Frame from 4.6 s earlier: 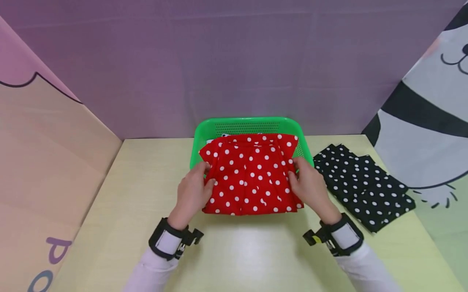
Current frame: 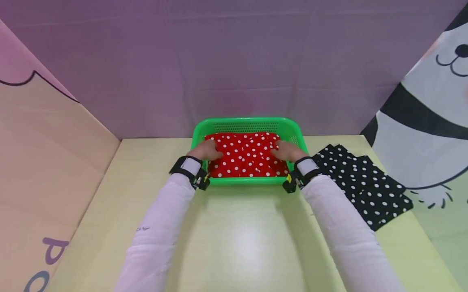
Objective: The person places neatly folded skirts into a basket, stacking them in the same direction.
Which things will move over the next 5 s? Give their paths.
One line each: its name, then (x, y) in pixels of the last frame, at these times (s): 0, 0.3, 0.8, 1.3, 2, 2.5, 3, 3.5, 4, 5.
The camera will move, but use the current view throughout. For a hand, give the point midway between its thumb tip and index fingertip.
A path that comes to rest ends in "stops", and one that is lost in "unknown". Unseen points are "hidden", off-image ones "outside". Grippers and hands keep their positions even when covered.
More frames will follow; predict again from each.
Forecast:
black polka-dot skirt: (362, 186) (362, 186) (362, 186) (362, 186) (362, 186) (362, 186) (361, 186) (361, 187) (355, 193) (348, 219)

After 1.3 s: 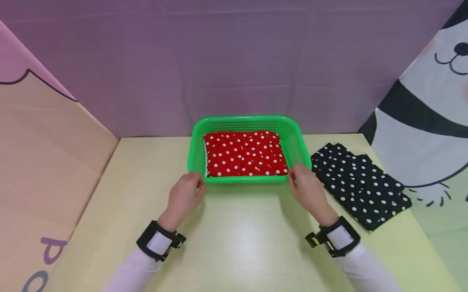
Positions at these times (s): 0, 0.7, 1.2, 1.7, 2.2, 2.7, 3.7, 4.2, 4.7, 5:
black polka-dot skirt: (360, 185) (360, 185) (360, 185) (361, 185) (360, 186) (355, 192) (347, 218) (332, 224) (314, 227) (302, 228)
left hand: (204, 185) (207, 201) (214, 203) (216, 204) (219, 205) (220, 205) (223, 206) (230, 207) (241, 214) (250, 220)
right hand: (292, 176) (312, 189) (331, 179) (350, 176) (349, 182) (349, 191) (341, 219) (328, 226) (312, 231) (299, 233)

